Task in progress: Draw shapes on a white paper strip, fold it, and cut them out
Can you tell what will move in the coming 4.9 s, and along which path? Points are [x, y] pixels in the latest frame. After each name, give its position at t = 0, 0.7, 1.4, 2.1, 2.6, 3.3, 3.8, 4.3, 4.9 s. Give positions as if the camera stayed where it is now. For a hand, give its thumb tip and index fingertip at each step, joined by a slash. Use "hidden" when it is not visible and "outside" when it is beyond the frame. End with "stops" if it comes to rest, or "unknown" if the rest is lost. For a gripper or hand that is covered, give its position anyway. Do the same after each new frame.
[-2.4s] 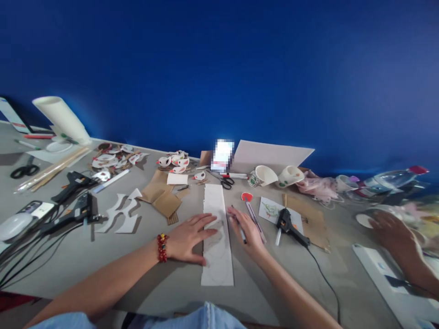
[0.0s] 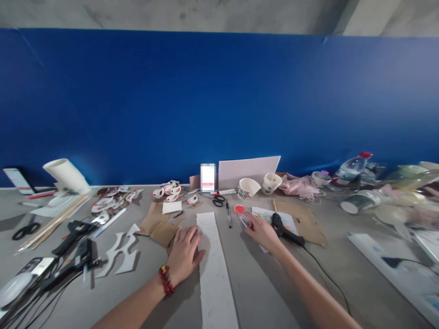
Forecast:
white paper strip: [215, 267] [215, 267] [215, 267] [215, 267] [215, 267] [234, 282] [239, 277] [229, 257] [217, 246]
lavender pen-style craft knife: [251, 232] [243, 229] [239, 234] [239, 211] [237, 225] [231, 229] [233, 227] [233, 230] [227, 236]
left hand: [202, 249]/[203, 235] [207, 256]/[207, 238] [215, 270]/[215, 247] [244, 258]/[240, 263] [188, 234]/[187, 237] [225, 292]/[222, 250] [214, 271]/[217, 248] [203, 265]/[209, 247] [200, 259]/[205, 241]
right hand: [249, 228]/[241, 215] [237, 224]/[230, 220] [228, 222]/[220, 223] [235, 195]/[229, 195] [226, 221]/[225, 223] [215, 227]/[215, 225] [216, 227]/[216, 228] [214, 230]/[216, 232] [210, 234]/[210, 238]

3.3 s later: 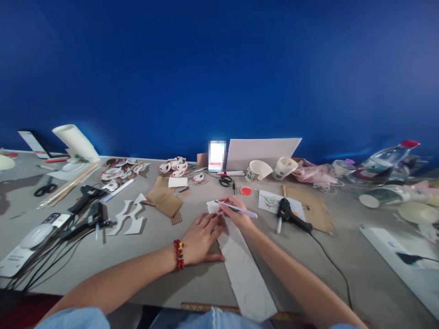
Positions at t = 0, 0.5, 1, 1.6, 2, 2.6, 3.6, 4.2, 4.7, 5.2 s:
white paper strip: [237, 256] [243, 253] [236, 236] [227, 228] stops
lavender pen-style craft knife: [237, 208] [240, 207] [239, 210] [231, 213] [231, 215] stops
left hand: [226, 262]/[226, 226] [216, 244]/[221, 224] [206, 237]/[213, 223] [203, 231]/[209, 216] stops
right hand: [220, 205]/[220, 203] [222, 205]/[221, 206] [220, 208]/[221, 209] [215, 211]/[215, 214] [215, 211]/[214, 214] [214, 212]/[213, 214] [214, 213]/[212, 214] [213, 214]/[211, 216] [214, 215]/[212, 218] [215, 213]/[213, 214]

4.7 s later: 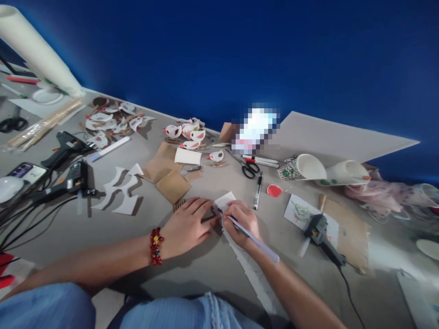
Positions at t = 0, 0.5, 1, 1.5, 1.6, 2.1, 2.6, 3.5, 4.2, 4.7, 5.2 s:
white paper strip: [244, 257] [245, 257] [245, 258] [244, 258] [244, 259] [244, 258] [247, 257] [238, 260] [233, 256] [232, 252] [232, 252]
lavender pen-style craft knife: [248, 234] [251, 231] [248, 231] [247, 233] [248, 232] [250, 232] [262, 221] [260, 217] [255, 208] [252, 210] [251, 211]
left hand: [210, 231]/[220, 217] [211, 231]/[220, 218] [211, 231]/[219, 218] [211, 231]/[218, 218] [210, 231]/[218, 218] [210, 231]/[220, 218] [210, 231]/[221, 218] [210, 219]/[220, 207] [214, 221]/[221, 205] stops
right hand: [227, 217]/[225, 221] [229, 214]/[227, 217] [227, 214]/[223, 214] [227, 215]/[223, 216] [227, 215]/[223, 217] [228, 216]/[225, 218] [234, 206]/[234, 205] [235, 205]/[236, 204] [231, 200]/[231, 202] stops

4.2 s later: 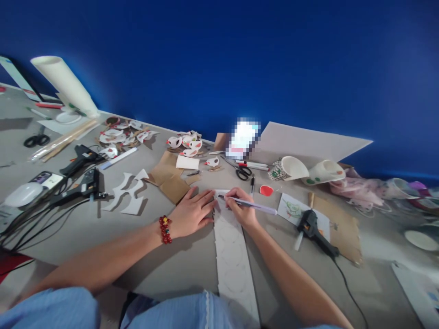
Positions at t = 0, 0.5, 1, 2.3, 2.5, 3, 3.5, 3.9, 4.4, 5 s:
lavender pen-style craft knife: [248, 203] [246, 206] [245, 206] [245, 212] [245, 211] [247, 208] [249, 206] stops
right hand: [226, 197]/[227, 199] [226, 200]/[226, 201] [226, 200]/[225, 201] [226, 203]/[225, 206] [227, 203]/[225, 206] [229, 203]/[228, 206] [229, 205]/[227, 204] stops

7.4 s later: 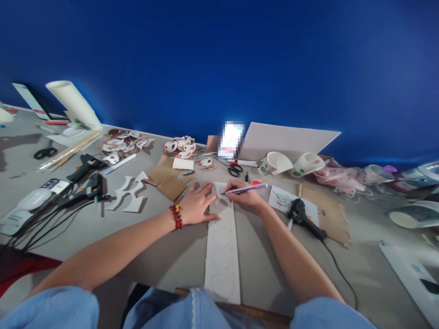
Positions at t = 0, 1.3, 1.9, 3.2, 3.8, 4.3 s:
white paper strip: [222, 238] [186, 234] stops
lavender pen-style craft knife: [245, 188] [244, 209] [246, 211] [247, 206] stops
right hand: [229, 197]/[228, 195] [223, 205]/[220, 205] [225, 205]/[222, 207] [226, 206]/[223, 207] stops

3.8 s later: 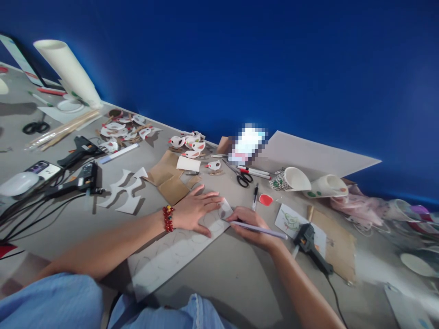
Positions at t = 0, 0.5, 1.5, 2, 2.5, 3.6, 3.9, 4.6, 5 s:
white paper strip: [182, 245] [182, 245] [183, 244] [182, 244] [182, 247] [174, 240] stops
lavender pen-style craft knife: [257, 228] [257, 228] [258, 225] [260, 223] [260, 223] [256, 234] [256, 236] stops
left hand: [212, 237]/[226, 206] [213, 238]/[226, 206] [213, 238]/[226, 207] [213, 239]/[225, 208] [216, 243]/[227, 206] [200, 246]/[225, 216] stops
right hand: [233, 226]/[229, 223] [234, 226]/[230, 224] [237, 227]/[232, 224] [239, 226]/[233, 223] [238, 227]/[233, 225] [230, 234]/[227, 230] [231, 237]/[227, 233] stops

